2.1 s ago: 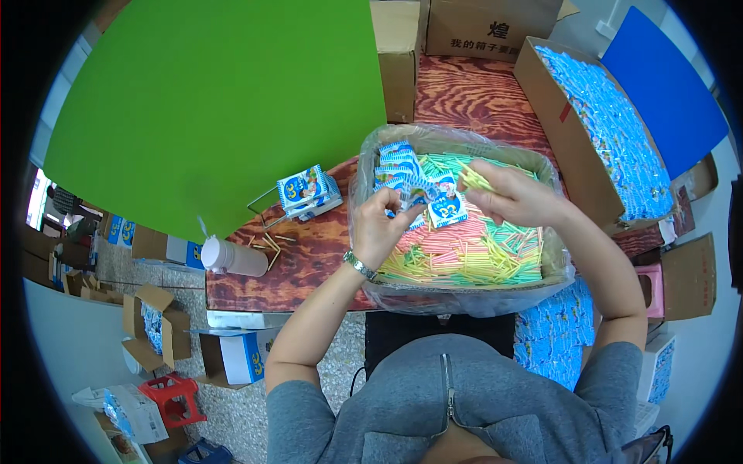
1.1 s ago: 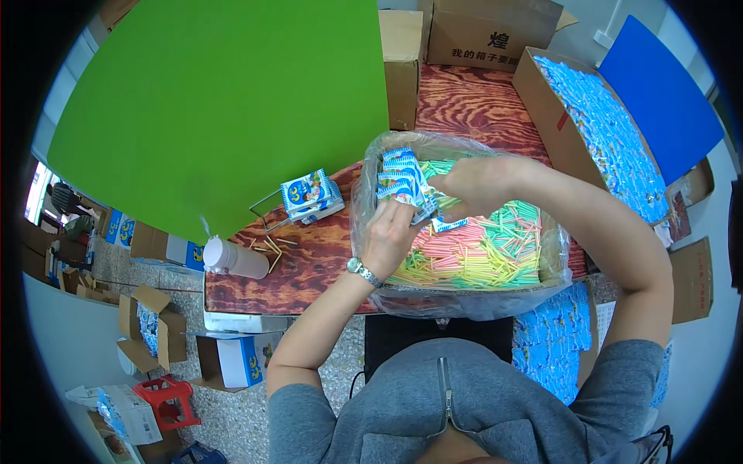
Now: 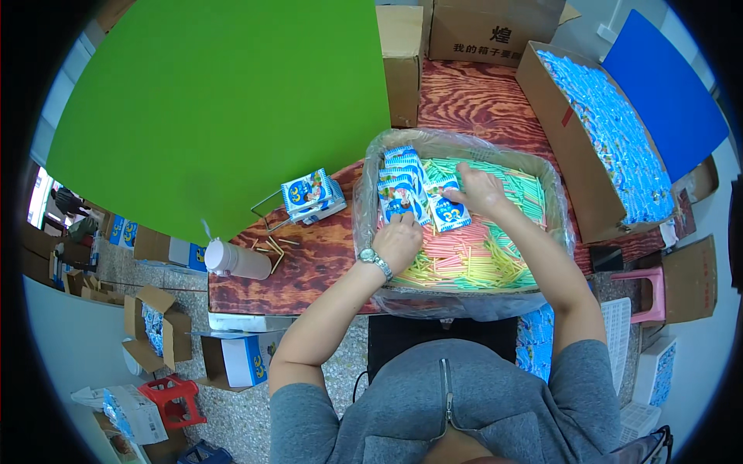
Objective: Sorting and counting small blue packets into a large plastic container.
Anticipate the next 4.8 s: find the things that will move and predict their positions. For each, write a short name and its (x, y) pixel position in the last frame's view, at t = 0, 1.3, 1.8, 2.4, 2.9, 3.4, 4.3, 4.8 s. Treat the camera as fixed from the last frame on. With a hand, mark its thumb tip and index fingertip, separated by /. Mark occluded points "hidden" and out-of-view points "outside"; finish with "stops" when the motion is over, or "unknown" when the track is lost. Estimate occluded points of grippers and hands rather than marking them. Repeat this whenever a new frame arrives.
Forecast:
small blue packet: (399, 209) (400, 193) (400, 193) (400, 193) (400, 193) (400, 193) hidden hidden
small blue packet: (447, 205) (438, 216) (419, 203) (423, 204) (426, 206) (422, 210) (395, 200) (400, 193)
small blue packet: hidden hidden hidden hidden hidden hidden (447, 204) (455, 191)
bunch of pink candy sticks: hidden hidden hidden (449, 250) (470, 189) hidden hidden hidden
left hand: (414, 240)/(410, 233) (431, 229)/(421, 228) (419, 222)/(399, 226) (422, 224)/(404, 226) (420, 222)/(404, 219) (421, 223)/(408, 219) (412, 233)/(410, 226) (422, 222)/(418, 213)
right hand: (448, 193)/(463, 170) (446, 202)/(448, 194) (456, 273)/(454, 260) (456, 262)/(454, 255) (476, 203)/(483, 201) (443, 194)/(443, 162) (448, 193)/(457, 172) (466, 183)/(465, 152)

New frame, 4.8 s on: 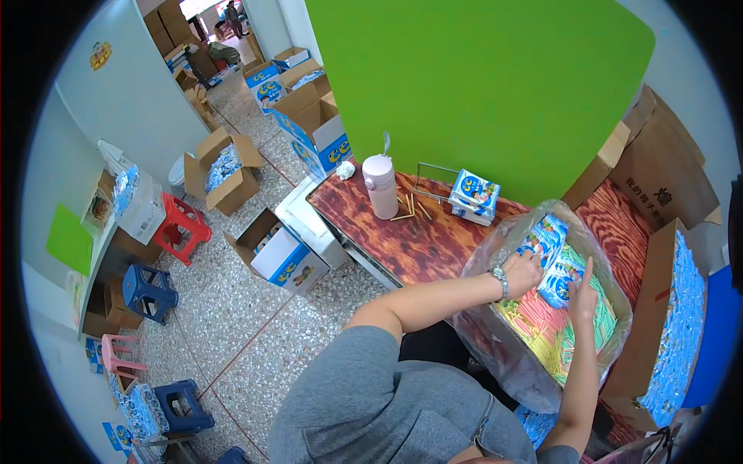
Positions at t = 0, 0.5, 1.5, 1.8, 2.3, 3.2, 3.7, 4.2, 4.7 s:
small blue packet: (562, 282) (574, 287) (587, 301) (585, 303) (573, 321) (550, 303) (549, 302) (549, 296) (558, 295)
bunch of yellow candy sticks: hidden hidden hidden hidden hidden hidden (533, 348) (575, 332) (584, 301)
left hand: (527, 284)/(530, 275) (567, 293)/(551, 285) (563, 275)/(552, 276) (569, 284)/(567, 258) (566, 317)/(556, 312) (543, 311)/(536, 301) (542, 309)/(535, 300) (541, 302)/(531, 293) (543, 302)/(536, 290)
right hand: (572, 283)/(589, 261) (582, 283)/(610, 259) (605, 296)/(604, 291) (603, 297)/(602, 291) (591, 311)/(591, 312) (553, 346)/(562, 335) (530, 359)/(534, 355) (571, 338)/(566, 344) (586, 317)/(589, 316)

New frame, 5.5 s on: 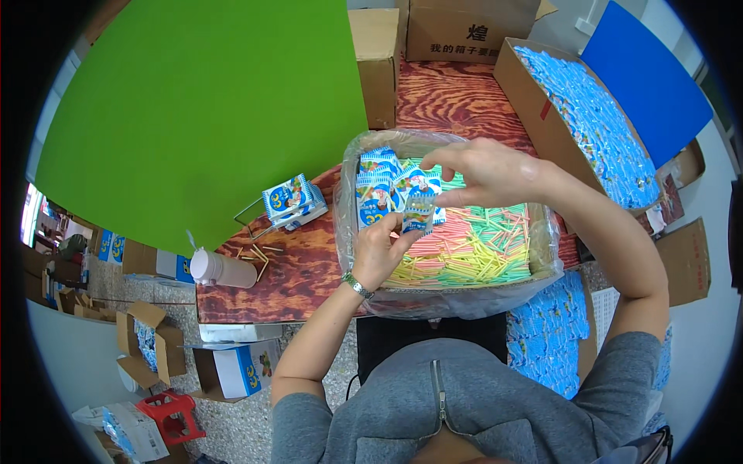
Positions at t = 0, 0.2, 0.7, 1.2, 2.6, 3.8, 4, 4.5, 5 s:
small blue packet: (418, 212) (410, 215) (374, 198) (375, 206) stops
small blue packet: hidden hidden (427, 211) (422, 203) (457, 215) (418, 213) (420, 208) (422, 213) (424, 214)
bunch of pink and yellow candy sticks: hidden hidden hidden hidden hidden (464, 219) (474, 209) (453, 202) hidden
left hand: (420, 234)/(402, 231) (412, 233)/(400, 231) (387, 229)/(388, 219) (394, 241)/(389, 232) (439, 215)/(433, 225) (413, 228)/(401, 231) (410, 227)/(400, 229) (413, 232)/(400, 227) (415, 233)/(405, 227)
right hand: (442, 207)/(431, 174) (430, 225)/(413, 197) (377, 191)/(373, 174) (422, 191)/(440, 176) (460, 194)/(462, 186) (470, 232)/(478, 231) (476, 220)/(479, 225) (462, 212)/(474, 204) (451, 216)/(451, 188)

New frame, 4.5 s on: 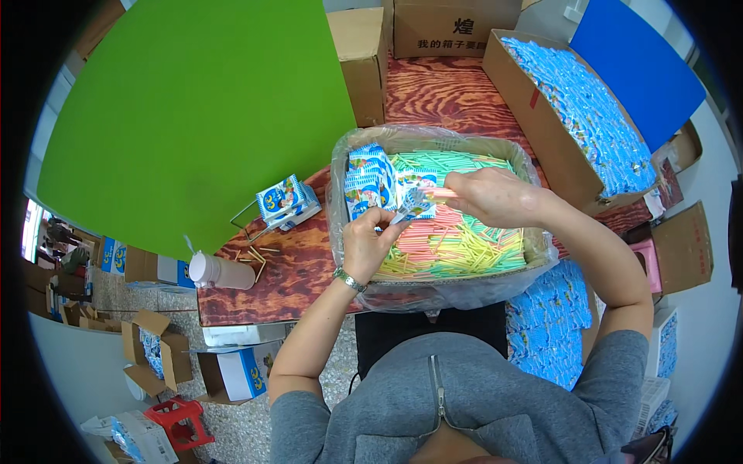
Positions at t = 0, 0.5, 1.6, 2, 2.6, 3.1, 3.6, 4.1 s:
small blue packet: (411, 205) (411, 206) (365, 208) stops
small blue packet: (419, 189) (419, 189) (417, 196) (417, 206) (428, 234) (421, 215) (414, 209) (410, 207)
bunch of yellow candy sticks: hidden hidden hidden hidden hidden hidden (452, 255) (460, 238)
left hand: (404, 225)/(390, 221) (406, 226)/(395, 220) (388, 241)/(379, 229) (402, 216)/(392, 202) (422, 235)/(409, 242) (418, 237)/(402, 239) (417, 232)/(401, 235) (413, 231)/(396, 235)
right hand: (449, 202)/(462, 193) (439, 207)/(437, 179) (423, 180)/(433, 162) (428, 185)/(428, 178) (439, 219)/(438, 209) (448, 225)/(443, 214) (459, 271)/(460, 261) (467, 249)/(470, 245)

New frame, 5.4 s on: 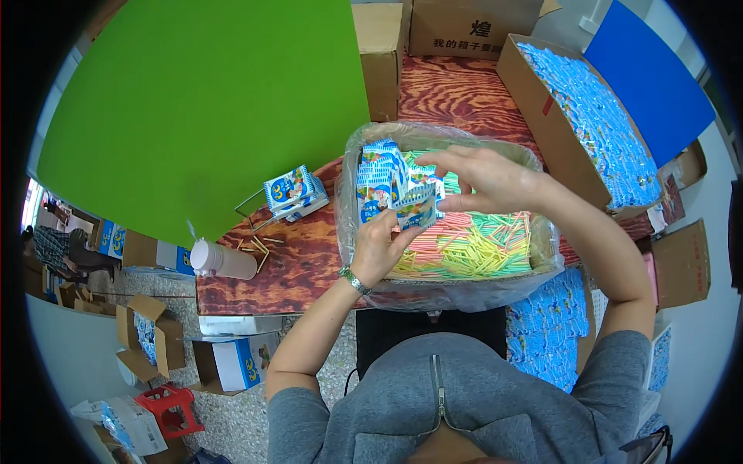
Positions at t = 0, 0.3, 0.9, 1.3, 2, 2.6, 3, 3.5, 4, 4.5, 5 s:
small blue packet: (416, 209) (392, 207) (379, 201) (380, 202) (399, 196) (399, 196) (399, 196) hidden hidden hidden hidden
small blue packet: (425, 180) (425, 180) (425, 180) (428, 194) (436, 201) (446, 214) (402, 191) (402, 201) (392, 207) (400, 209) (404, 210)
bunch of pink candy sticks: hidden hidden hidden hidden hidden hidden hidden (420, 233) (445, 204) (431, 192) (421, 198)
left hand: (416, 230)/(402, 227) (391, 222)/(381, 205) (399, 247)/(392, 232) (397, 246)/(392, 230) (418, 208)/(412, 212) (429, 222)/(415, 226) (399, 205)/(387, 213) (398, 212)/(387, 217) (390, 213)/(377, 218) (403, 219)/(386, 220) (408, 222)/(391, 222)
right hand: (438, 205)/(417, 161) (397, 210)/(395, 196) (429, 184)/(439, 165) (434, 179)/(438, 167) (440, 178)/(438, 173) (444, 203)/(443, 193) (432, 215)/(431, 209) (428, 242)/(427, 234) (449, 215)/(449, 210) (450, 201)/(459, 195) (442, 207)/(444, 191)

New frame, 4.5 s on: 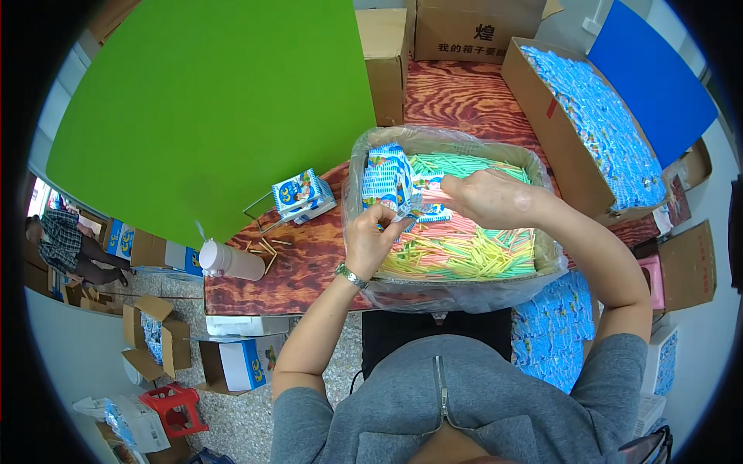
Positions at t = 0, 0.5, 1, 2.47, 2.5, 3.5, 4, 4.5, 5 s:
small blue packet: (404, 211) (409, 211) (392, 214) (378, 213) (379, 213) (380, 207) stops
small blue packet: (431, 200) (431, 200) hidden (429, 197) (429, 197) (418, 219) (422, 218) (417, 214) (413, 210)
bunch of yellow candy sticks: hidden hidden hidden hidden hidden hidden (454, 242) (469, 205) (441, 202)
left hand: (407, 222)/(391, 222) (413, 225)/(397, 225) (396, 227)/(378, 213) (400, 243)/(395, 232) (400, 243)/(395, 231) (419, 227)/(404, 231) (419, 228)/(406, 231) (418, 226)/(401, 229) (414, 226)/(401, 224)
right hand: (453, 203)/(462, 197) (446, 210)/(447, 194) (400, 210)/(388, 190) (439, 178)/(445, 169) (441, 177)/(446, 169) (457, 247)/(460, 230) (458, 254)/(459, 243) (467, 216)/(470, 221) (451, 213)/(465, 211)

